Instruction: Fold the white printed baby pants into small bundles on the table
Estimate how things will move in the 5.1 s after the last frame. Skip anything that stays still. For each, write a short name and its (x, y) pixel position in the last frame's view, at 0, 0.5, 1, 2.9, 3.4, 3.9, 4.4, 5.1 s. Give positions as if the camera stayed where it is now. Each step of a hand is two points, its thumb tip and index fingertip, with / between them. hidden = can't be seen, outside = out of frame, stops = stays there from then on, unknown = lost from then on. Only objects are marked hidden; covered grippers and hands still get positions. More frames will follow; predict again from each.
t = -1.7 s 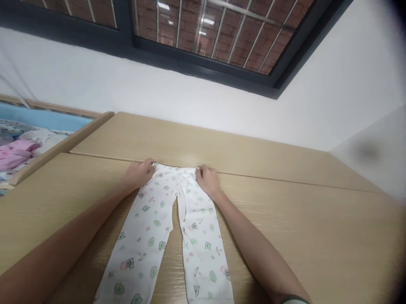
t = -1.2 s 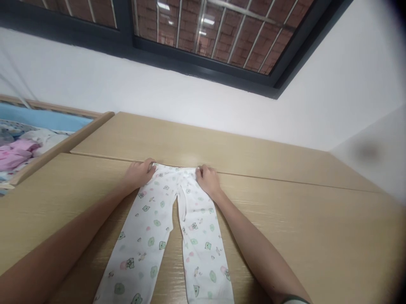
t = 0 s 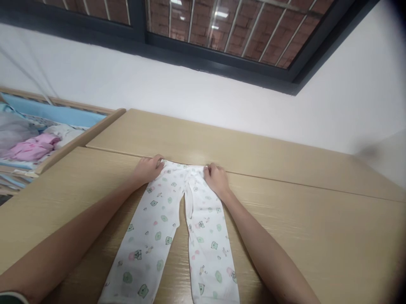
white printed baby pants: (173, 203) (173, 203) (172, 203) (159, 222) (146, 231) (152, 218) (148, 224) (154, 231)
right hand: (207, 167)/(207, 170) (207, 167)/(207, 170) (206, 167)/(207, 168) (168, 157)/(169, 153) (154, 163)/(156, 161) outside/(85, 297) (159, 175)/(158, 163) (175, 175)/(175, 161)

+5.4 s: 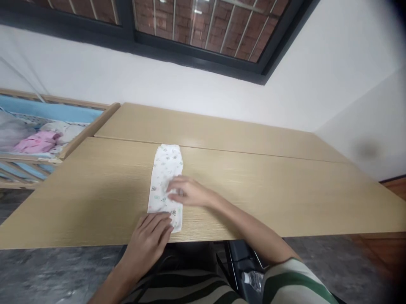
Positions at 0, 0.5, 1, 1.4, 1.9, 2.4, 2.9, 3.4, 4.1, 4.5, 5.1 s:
white printed baby pants: (164, 183) (166, 184) (167, 189) (170, 199) (172, 184) (171, 179) (170, 182) (168, 186) (168, 183) (170, 185) (170, 177)
left hand: (168, 226)/(174, 221) (158, 228)/(160, 211) (159, 232)/(161, 220) (158, 247)/(163, 238) (166, 168)/(163, 162) (161, 164)/(159, 158) (185, 215)/(178, 200) (183, 216)/(177, 199) (154, 197)/(158, 195) (162, 196)/(163, 184) (170, 176)/(164, 161)
right hand: (169, 195)/(165, 193) (170, 225)/(166, 224) (178, 236)/(173, 227) (182, 236)/(181, 235) (188, 162)/(185, 167) (181, 157)/(178, 161) (156, 192)/(148, 180) (158, 174)/(153, 163) (177, 213)/(172, 189) (182, 182)/(179, 179) (180, 176)/(180, 162)

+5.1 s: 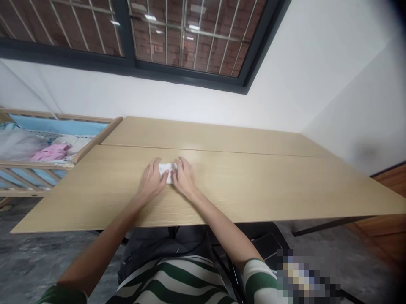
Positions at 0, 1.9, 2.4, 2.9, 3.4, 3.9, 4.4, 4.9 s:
white printed baby pants: (166, 172) (179, 168) (182, 168) (180, 168) (180, 172) (178, 179) stops
right hand: (174, 171)/(174, 159) (181, 157)/(184, 155) (181, 158)/(176, 150) (177, 169)/(168, 162) (179, 162)/(175, 157) (177, 167)/(173, 163) stops

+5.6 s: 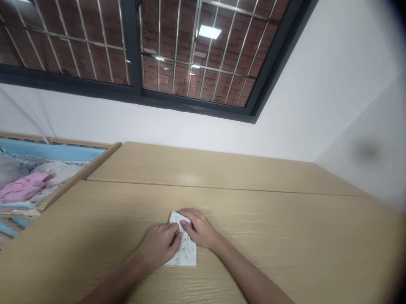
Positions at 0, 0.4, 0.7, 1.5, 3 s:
left hand: (179, 232)/(175, 239) (179, 233)/(175, 239) (173, 225)/(171, 228) stops

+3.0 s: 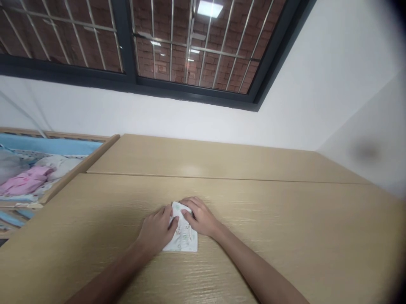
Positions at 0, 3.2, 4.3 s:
white printed baby pants: (182, 229) outside (174, 229)
left hand: (174, 215)/(171, 217) (78, 222)/(80, 196) (162, 185)/(163, 182)
right hand: (183, 210)/(179, 205) (238, 258)/(226, 218) (201, 185)/(196, 182)

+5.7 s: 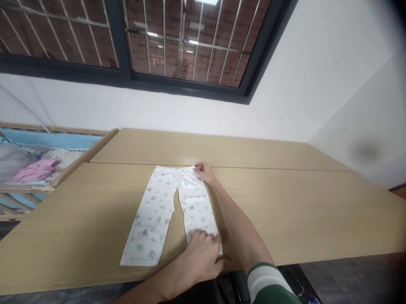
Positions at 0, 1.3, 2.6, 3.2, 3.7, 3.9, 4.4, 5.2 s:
white printed baby pants: (167, 205) (153, 215) (155, 214) (162, 212) (167, 221) (167, 220) (165, 229) (167, 237)
left hand: (227, 260)/(217, 248) (122, 253)/(119, 272) (146, 275)/(149, 251) (154, 272)/(161, 253) (151, 286)/(167, 266) (141, 276)/(157, 263) (147, 294)/(153, 296) (154, 265)/(161, 250)
right hand: (195, 169)/(196, 166) (154, 168)/(153, 166) (154, 174)/(154, 166) (158, 173)/(157, 164) (163, 177)/(161, 168) (167, 190)/(166, 178) (171, 295)/(155, 272) (176, 254)/(176, 255)

